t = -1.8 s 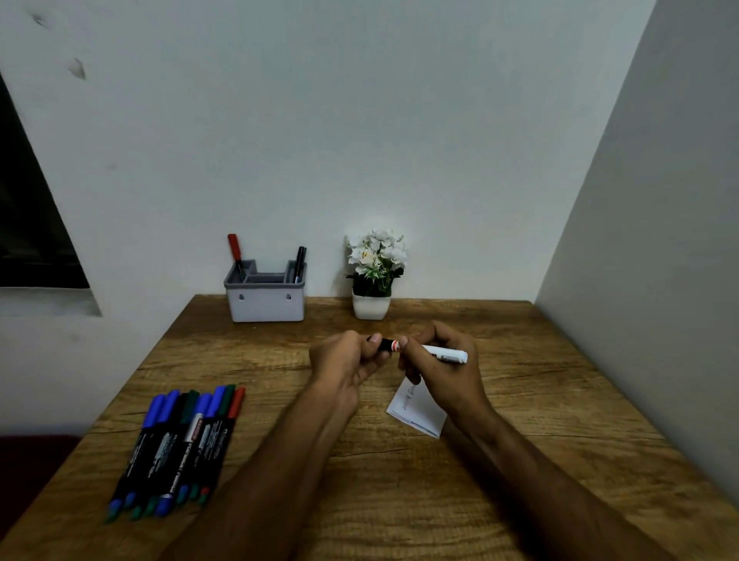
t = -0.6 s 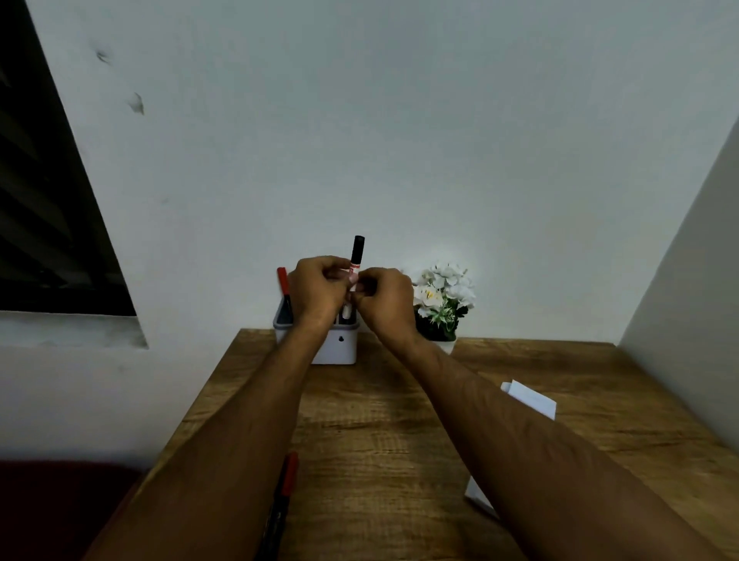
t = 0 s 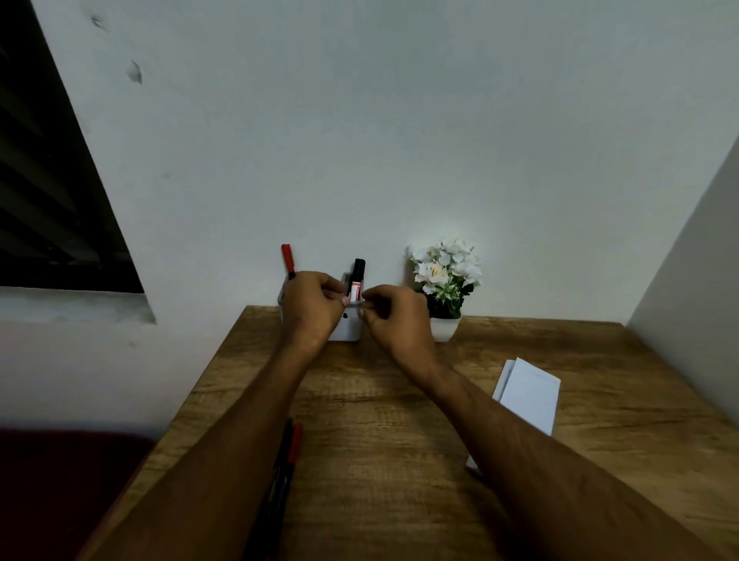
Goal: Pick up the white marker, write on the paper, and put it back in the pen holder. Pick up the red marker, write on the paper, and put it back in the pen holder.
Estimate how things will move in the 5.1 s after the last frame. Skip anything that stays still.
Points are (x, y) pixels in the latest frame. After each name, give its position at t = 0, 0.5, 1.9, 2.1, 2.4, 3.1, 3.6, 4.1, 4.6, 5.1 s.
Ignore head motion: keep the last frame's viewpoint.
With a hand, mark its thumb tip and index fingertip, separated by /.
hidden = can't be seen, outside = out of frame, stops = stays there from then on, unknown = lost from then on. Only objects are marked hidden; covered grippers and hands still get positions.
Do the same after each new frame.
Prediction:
red marker with black barrel: (284, 488) (284, 488) (431, 386) (438, 397) (469, 402) (555, 352) (561, 381) (549, 380) stops
red marker cap: (296, 442) (296, 442) (416, 361) (393, 337) (400, 351) (414, 384) stops
left hand: (342, 295)/(340, 286) (316, 429)/(308, 397) (408, 339)/(418, 345) (378, 321)/(390, 320) (426, 358)/(415, 353) (484, 412)/(485, 376) (493, 430)/(499, 390) stops
right hand: (364, 308)/(365, 292) (359, 377)/(358, 356) (420, 372)/(418, 399) (432, 374)/(427, 403) (459, 373)/(450, 393) (547, 362)/(538, 351) (532, 389)/(529, 388) (517, 398)/(519, 391) (515, 397)/(512, 398) (518, 392)/(515, 394)

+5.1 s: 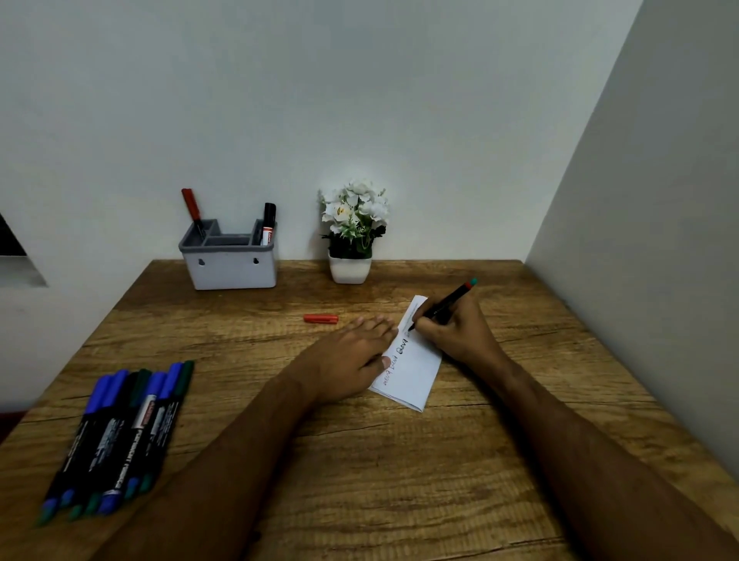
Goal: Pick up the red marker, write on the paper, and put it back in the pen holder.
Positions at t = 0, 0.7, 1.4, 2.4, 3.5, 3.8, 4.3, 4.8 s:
red marker with black barrel: (442, 305) (445, 303) (450, 301) (413, 304) (396, 309) (372, 307) (268, 273) (193, 199)
red marker cap: (321, 318) (321, 318) (321, 318) hidden (353, 305) (329, 297) (265, 228) (189, 157)
left hand: (390, 354)/(399, 320) (391, 353)/(400, 319) (390, 352)/(399, 318) (324, 319)/(331, 324) (343, 311)/(347, 303) (330, 308)/(328, 294) (258, 243)/(247, 228) (183, 182)/(177, 171)
right hand: (419, 320)/(416, 321) (422, 317)/(419, 320) (429, 314)/(423, 316) (387, 311)/(380, 308) (362, 304)/(374, 314) (337, 300)/(347, 306) (269, 288)/(264, 265) (198, 197)/(191, 192)

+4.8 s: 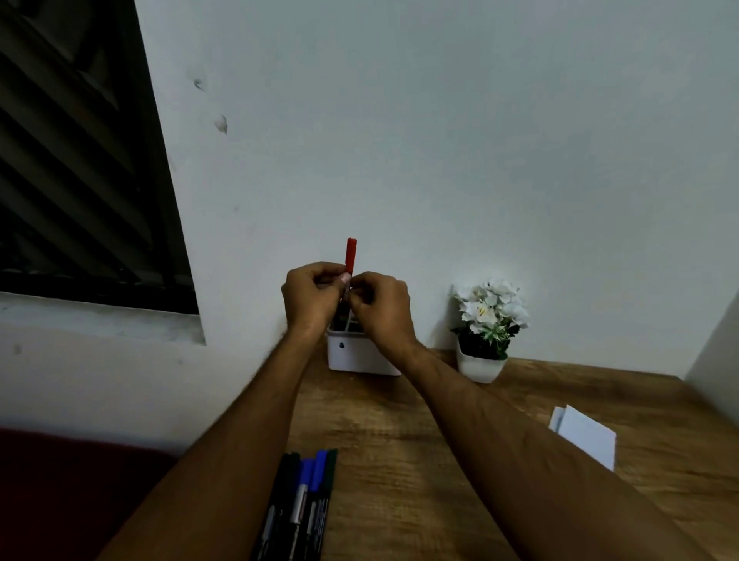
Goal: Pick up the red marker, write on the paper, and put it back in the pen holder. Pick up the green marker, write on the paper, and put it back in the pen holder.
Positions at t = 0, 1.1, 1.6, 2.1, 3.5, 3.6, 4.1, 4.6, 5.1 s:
red marker with black barrel: (346, 289) (344, 317) stops
red marker cap: (350, 254) (348, 302) stops
green marker with black barrel: (321, 516) (321, 516) (321, 516) (413, 473) (605, 435) (615, 427) (655, 427) (615, 429) (610, 428)
green marker cap: (329, 468) (329, 468) (329, 468) (406, 425) (457, 412) (455, 412) (445, 415) stops
left hand: (348, 278)/(343, 268) (355, 438)/(347, 418) (353, 462)/(363, 438) (408, 406)/(414, 392) (470, 422)/(456, 409) (474, 414)/(465, 408) (552, 486)/(553, 443) (543, 490)/(554, 444) (542, 489)/(558, 448)
right hand: (354, 290)/(348, 285) (375, 394)/(368, 384) (385, 421)/(381, 411) (418, 411)/(416, 417) (592, 413)/(569, 391) (597, 419)/(577, 392) (601, 423)/(600, 423) (574, 435)/(566, 431) (567, 439)/(564, 437)

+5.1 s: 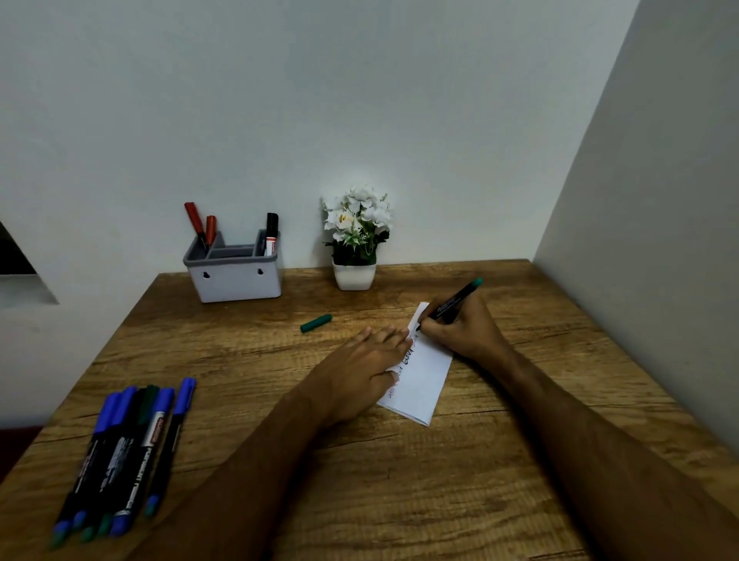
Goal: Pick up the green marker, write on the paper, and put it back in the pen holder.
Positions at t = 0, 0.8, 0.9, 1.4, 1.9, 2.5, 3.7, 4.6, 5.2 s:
green marker with black barrel: (449, 304) (451, 302) (452, 301) (453, 302) (453, 301) (457, 290) (374, 334) (371, 319) (267, 284)
green marker cap: (315, 323) (315, 323) (315, 323) (315, 323) (315, 323) (315, 323) (324, 317) (337, 316) (243, 249)
left hand: (398, 366)/(414, 331) (397, 366)/(415, 330) (397, 366)/(415, 330) (397, 365)/(415, 329) (397, 366)/(414, 330) (399, 357)/(405, 332) (318, 318)/(322, 314) (333, 323)/(335, 310) (240, 267)/(230, 232)
right hand: (424, 322)/(421, 321) (429, 317)/(428, 323) (428, 316)/(428, 322) (430, 315)/(428, 320) (431, 314)/(428, 318) (432, 302)/(426, 303) (352, 328)/(344, 325) (342, 314)/(349, 323) (268, 295)/(267, 272)

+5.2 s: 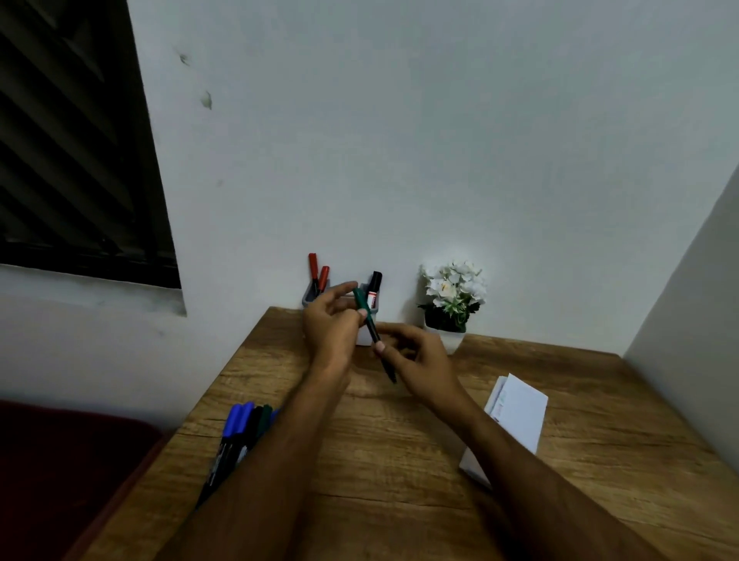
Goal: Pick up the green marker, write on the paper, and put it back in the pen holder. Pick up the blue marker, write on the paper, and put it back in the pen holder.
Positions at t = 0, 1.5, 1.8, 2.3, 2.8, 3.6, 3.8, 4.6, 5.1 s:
green marker with black barrel: (374, 334) (321, 290) stops
green marker cap: (360, 301) (324, 275) stops
blue marker with black barrel: (280, 462) (280, 462) (280, 462) (352, 435) (434, 392) (517, 384) (518, 382) (555, 382) (545, 380)
blue marker cap: (291, 421) (291, 421) (291, 421) (359, 390) (414, 363) (418, 381) (417, 382) stops
folded white paper: (512, 425) (512, 425) (512, 425) (512, 425) (512, 425) (512, 425) (512, 425) (502, 449) (495, 448)
left hand: (358, 317)/(356, 286) (317, 382)/(306, 367) (315, 430)/(301, 398) (359, 375)/(367, 367) (406, 350)/(415, 354) (429, 388)/(410, 376) (434, 381)/(417, 378) (475, 446)/(499, 408) (475, 446)/(496, 411)
right hand: (376, 345)/(376, 324) (348, 334)/(344, 325) (354, 357)/(351, 350) (377, 360)/(373, 375) (419, 372)/(417, 400) (500, 362)/(498, 351) (514, 364)/(496, 354) (526, 385)/(520, 382) (513, 391)/(511, 392)

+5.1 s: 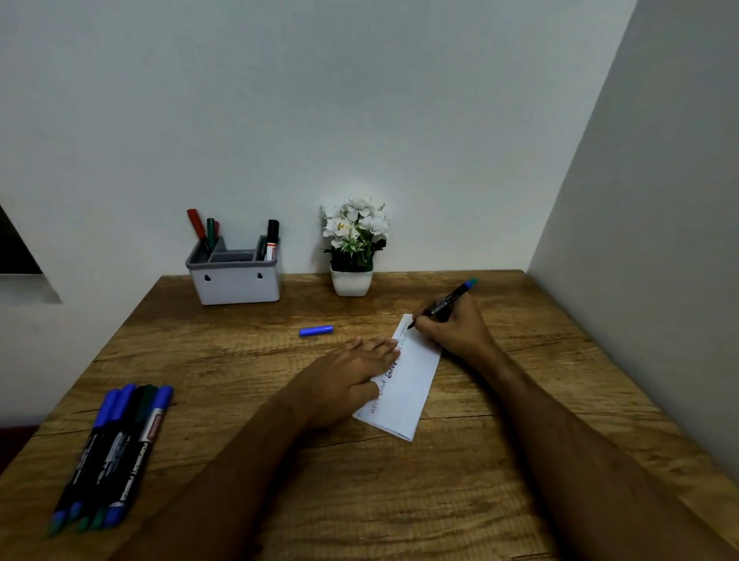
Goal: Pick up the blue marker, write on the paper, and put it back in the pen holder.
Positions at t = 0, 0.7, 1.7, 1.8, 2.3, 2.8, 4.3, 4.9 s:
blue marker with black barrel: (442, 304) (441, 306) (443, 303) (443, 304) (442, 304) (451, 296) (389, 333) (377, 329)
blue marker cap: (315, 331) (315, 331) (315, 331) (315, 331) (315, 331) (315, 331) (337, 321) (341, 325)
left hand: (380, 380)/(402, 343) (381, 377)/(403, 341) (380, 378)/(402, 341) (380, 378)/(402, 342) (380, 376)/(401, 341) (383, 377)/(396, 341) (332, 323)/(331, 319) (338, 330)/(336, 322)
right hand: (420, 320)/(417, 322) (419, 321)/(415, 325) (423, 316)/(419, 320) (422, 318)/(418, 321) (422, 317)/(418, 320) (430, 309)/(426, 313) (364, 327)/(358, 324) (351, 328)/(348, 323)

